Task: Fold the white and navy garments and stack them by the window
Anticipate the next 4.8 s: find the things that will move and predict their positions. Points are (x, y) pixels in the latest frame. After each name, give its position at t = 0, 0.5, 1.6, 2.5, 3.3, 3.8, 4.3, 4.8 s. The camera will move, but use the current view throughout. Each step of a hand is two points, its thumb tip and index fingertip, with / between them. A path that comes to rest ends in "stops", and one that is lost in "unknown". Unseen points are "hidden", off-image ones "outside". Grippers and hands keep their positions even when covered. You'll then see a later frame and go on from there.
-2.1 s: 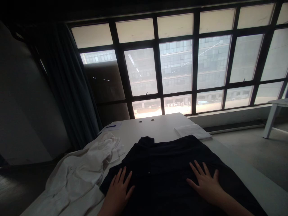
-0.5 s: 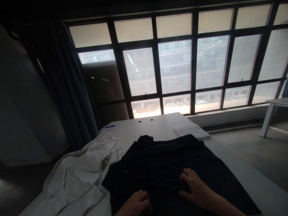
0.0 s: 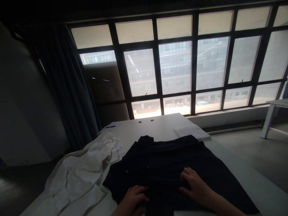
navy button shirt: (170, 176) (169, 176) (169, 176) (169, 176) (168, 177) (170, 175) (167, 169) (167, 169)
left hand: (145, 212)/(150, 202) (147, 194)/(148, 197) (128, 202)/(136, 195) (140, 199)/(138, 199) (138, 215)/(142, 213) (133, 213)/(135, 210) (119, 194)/(121, 191) (120, 186)/(121, 184)
right hand: (182, 188)/(182, 183) (165, 207)/(161, 202) (155, 211)/(154, 208) (162, 188)/(159, 187) (160, 210)/(160, 210) (220, 197)/(213, 192) unknown

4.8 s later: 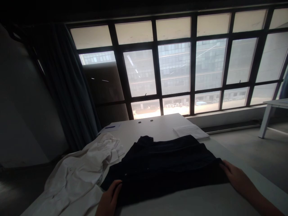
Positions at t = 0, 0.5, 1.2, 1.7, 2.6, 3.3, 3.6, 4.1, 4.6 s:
left hand: (121, 186)/(122, 183) (122, 185)/(123, 182) (121, 187)/(123, 184) (119, 185)/(119, 186) (131, 188)/(134, 184) (151, 175)/(152, 178) (152, 178)/(150, 181) (150, 178)/(149, 184) (152, 182)/(150, 184)

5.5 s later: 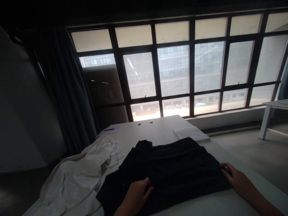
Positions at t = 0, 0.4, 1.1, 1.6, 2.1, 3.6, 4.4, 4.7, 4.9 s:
navy button shirt: (166, 173) (166, 173) (166, 172) (165, 173) (165, 175) (169, 190) (169, 191) stops
left hand: (151, 187)/(151, 188) (156, 194)/(159, 182) unknown
right hand: (222, 170)/(220, 168) (223, 169)/(220, 164) (217, 170)/(215, 166) (210, 177)/(207, 165) (214, 179)/(209, 168) (209, 186)/(203, 173) (178, 168)/(178, 167) stops

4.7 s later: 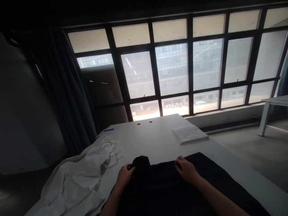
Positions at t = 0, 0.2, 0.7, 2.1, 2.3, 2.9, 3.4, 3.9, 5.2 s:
navy button shirt: (167, 190) (168, 191) (169, 192) (170, 192) (169, 192) (170, 192) (169, 190) (168, 185) (176, 191)
left hand: (134, 166)/(133, 165) (133, 166)/(134, 165) (137, 186)/(137, 183) (141, 195)/(141, 184) (131, 181)/(130, 173) (126, 177)/(123, 177) (125, 170)/(123, 172) (126, 160)/(124, 163) (160, 187)/(160, 183)
right hand: (177, 166)/(176, 166) (177, 166)/(176, 166) (177, 165)/(176, 166) (177, 165)/(176, 166) (177, 164)/(176, 164) (201, 156)/(197, 153) (199, 151)/(199, 150) (200, 143)/(203, 139) (214, 163)/(213, 157)

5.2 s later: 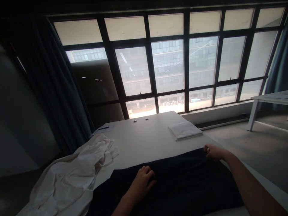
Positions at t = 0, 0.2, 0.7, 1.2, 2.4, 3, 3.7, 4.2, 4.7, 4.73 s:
left hand: (155, 183)/(155, 179) (156, 181)/(156, 177) (156, 180)/(156, 167) (154, 180)/(152, 165) unknown
right hand: (207, 157)/(206, 152) (208, 159)/(207, 154) (162, 178)/(160, 164) (185, 156)/(186, 148) (201, 145)/(204, 147) (174, 155)/(176, 149) (159, 177)/(158, 164) (163, 171)/(163, 159) unknown

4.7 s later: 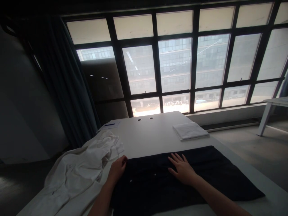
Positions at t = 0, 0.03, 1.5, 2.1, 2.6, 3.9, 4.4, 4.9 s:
left hand: (125, 162)/(127, 162) (125, 162)/(127, 162) (128, 157)/(131, 155) (153, 172)/(150, 158) (164, 187)/(164, 172) (163, 179)/(164, 180) (163, 180)/(165, 169) (165, 180)/(165, 168)

